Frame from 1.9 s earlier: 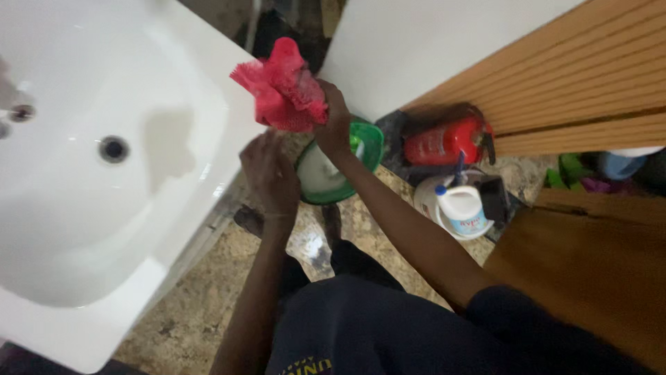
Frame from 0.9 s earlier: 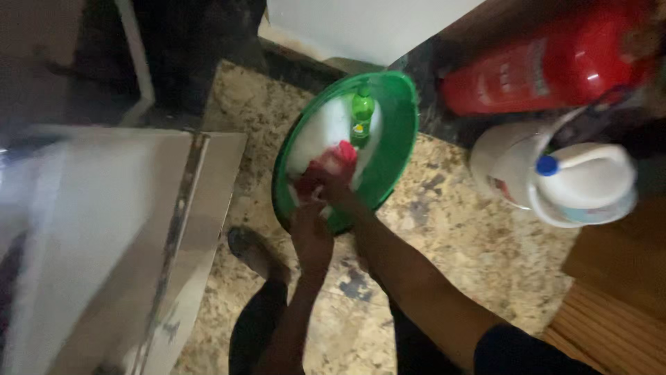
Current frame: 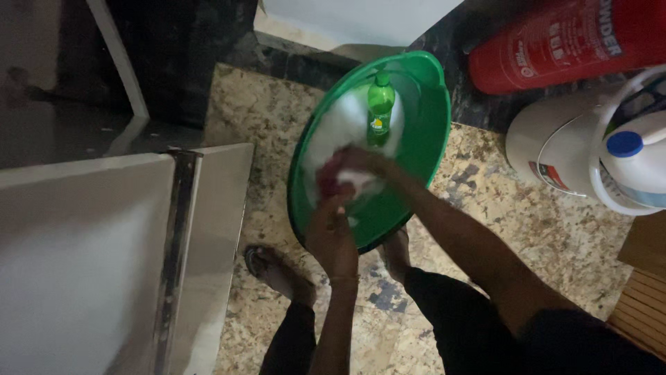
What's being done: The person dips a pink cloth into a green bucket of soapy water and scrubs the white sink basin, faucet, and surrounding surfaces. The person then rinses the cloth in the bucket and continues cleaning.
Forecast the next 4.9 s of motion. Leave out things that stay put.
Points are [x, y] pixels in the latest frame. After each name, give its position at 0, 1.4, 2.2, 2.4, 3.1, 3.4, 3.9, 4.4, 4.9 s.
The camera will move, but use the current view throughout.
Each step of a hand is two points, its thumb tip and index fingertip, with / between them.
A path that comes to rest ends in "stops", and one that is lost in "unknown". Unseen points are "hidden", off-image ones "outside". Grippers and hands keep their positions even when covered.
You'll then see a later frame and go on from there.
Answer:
pink cloth: [335, 175] [389, 187] [400, 176] [407, 156] [412, 155] [419, 166] [351, 237] outside outside
left hand: [340, 204]/[339, 198] [349, 159]/[351, 158] [375, 145]/[356, 157] [371, 129]/[353, 145] [375, 128]/[376, 145] [389, 121]/[372, 127] [184, 299]/[199, 250] outside outside
right hand: [332, 140]/[339, 132] [413, 142]/[384, 157] [374, 123]/[362, 130] [371, 107]/[362, 128] [386, 109]/[376, 130] [393, 129]/[378, 145] [357, 172]/[333, 175] outside outside

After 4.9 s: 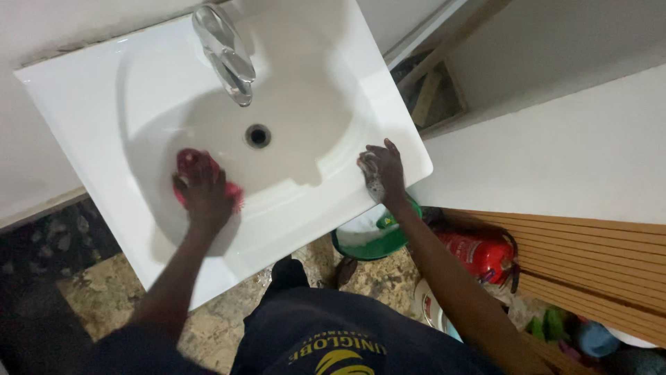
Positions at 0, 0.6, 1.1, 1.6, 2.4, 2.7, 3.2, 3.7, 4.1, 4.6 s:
pink cloth: [204, 179] [202, 153] [346, 124] [298, 133] [301, 156] [257, 148] [262, 150] [262, 152] [263, 152] [267, 150]
left hand: [271, 184]/[256, 169] [231, 146]/[232, 142] [352, 136]/[343, 111] [282, 134]/[283, 118] [303, 171]/[312, 148] [265, 160]/[275, 149] [275, 151]/[274, 148] [275, 148]/[273, 142] [277, 148]/[269, 141] [276, 158]/[283, 144]
right hand: [361, 163]/[358, 160] [373, 157]/[377, 132] [379, 155]/[376, 133] [376, 156]/[373, 135] [367, 163]/[363, 148] [365, 160]/[363, 150] [365, 158]/[363, 152] [367, 158]/[363, 151] stops

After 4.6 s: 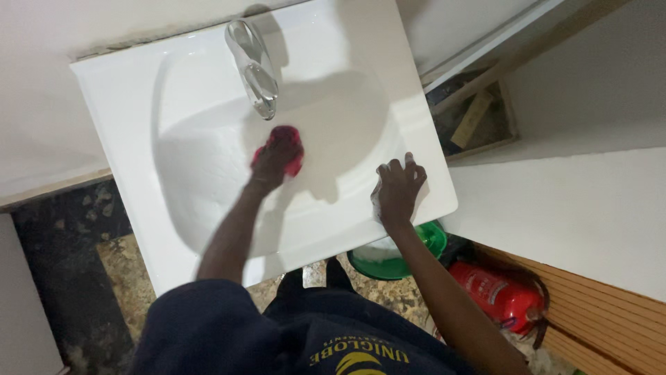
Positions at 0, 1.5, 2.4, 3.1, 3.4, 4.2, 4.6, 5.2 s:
pink cloth: [281, 152] [229, 182] [225, 151] [188, 137] [200, 107] [210, 115] [247, 120] [339, 75]
left hand: [289, 162]/[298, 149] [220, 174]/[235, 177] [247, 132]/[257, 120] [173, 137]/[165, 133] [218, 112]/[189, 76] [233, 110]/[218, 82] [280, 109]/[247, 91] [358, 87]/[344, 59]
right hand: [379, 176]/[381, 170] [370, 163]/[396, 126] [372, 161]/[397, 126] [371, 161]/[399, 126] [372, 159]/[400, 124] [372, 159]/[397, 123] [369, 157]/[395, 123] [368, 155]/[394, 119]

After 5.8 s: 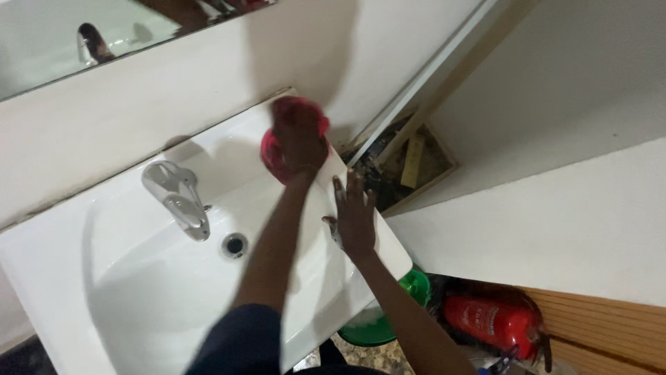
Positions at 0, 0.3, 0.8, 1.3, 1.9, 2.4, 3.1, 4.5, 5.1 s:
pink cloth: [295, 138] [293, 115] [359, 237] [318, 179] [327, 241] [197, 355] [85, 372] outside outside
left hand: [317, 141]/[312, 121] [326, 118]/[319, 109] [400, 252]/[404, 232] [327, 192]/[336, 161] [349, 254]/[350, 223] [238, 337]/[228, 313] [129, 350]/[50, 342] [120, 347]/[41, 354] [107, 355]/[32, 365]
right hand: [322, 217]/[337, 175] [329, 204]/[343, 168] [421, 221]/[424, 214] [364, 213]/[369, 200] [355, 227]/[365, 204] [317, 247]/[330, 206] [325, 240]/[331, 205] [329, 239]/[341, 201] [319, 242]/[338, 201]

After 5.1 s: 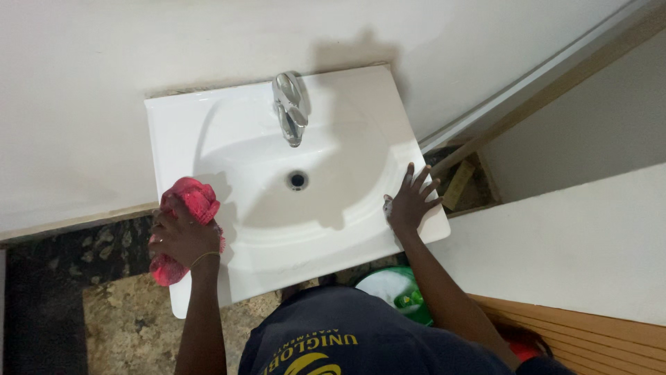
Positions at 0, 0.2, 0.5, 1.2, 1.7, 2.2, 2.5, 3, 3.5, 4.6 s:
pink cloth: [185, 227] [186, 227] [185, 228] [183, 187] [187, 234] [182, 159] [198, 269] [180, 159] [191, 251] [172, 146]
left hand: [208, 217]/[168, 197] [209, 215]/[170, 199] [208, 218]/[169, 200] [213, 187]/[175, 158] [216, 219]/[166, 202] [216, 162]/[167, 129] [223, 246]/[167, 237] [213, 159]/[157, 124] [216, 235]/[163, 219] [178, 122]/[145, 125]

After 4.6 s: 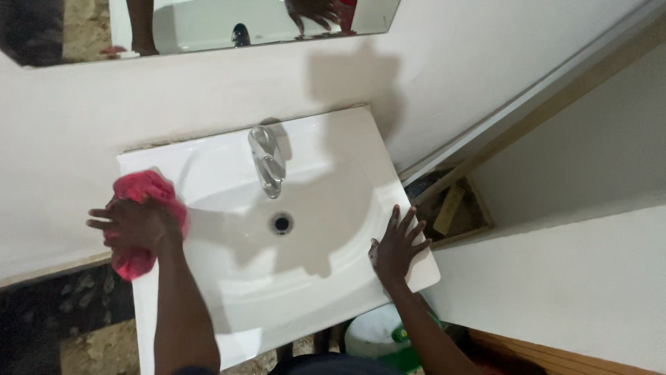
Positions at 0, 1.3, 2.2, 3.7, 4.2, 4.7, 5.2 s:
pink cloth: [145, 219] [196, 169] [234, 168] [225, 173] [213, 180] [172, 184] [167, 209]
left hand: [150, 193]/[112, 199] [206, 149]/[169, 152] [259, 163]/[234, 142] [239, 172]/[227, 154] [239, 185]/[216, 162] [189, 175]/[168, 166] [178, 223]/[174, 194]
right hand: [373, 241]/[400, 206] [376, 242]/[402, 208] [377, 243]/[403, 210] [376, 242]/[401, 209] [365, 221]/[389, 183] [363, 213]/[384, 177] [361, 210]/[384, 175]

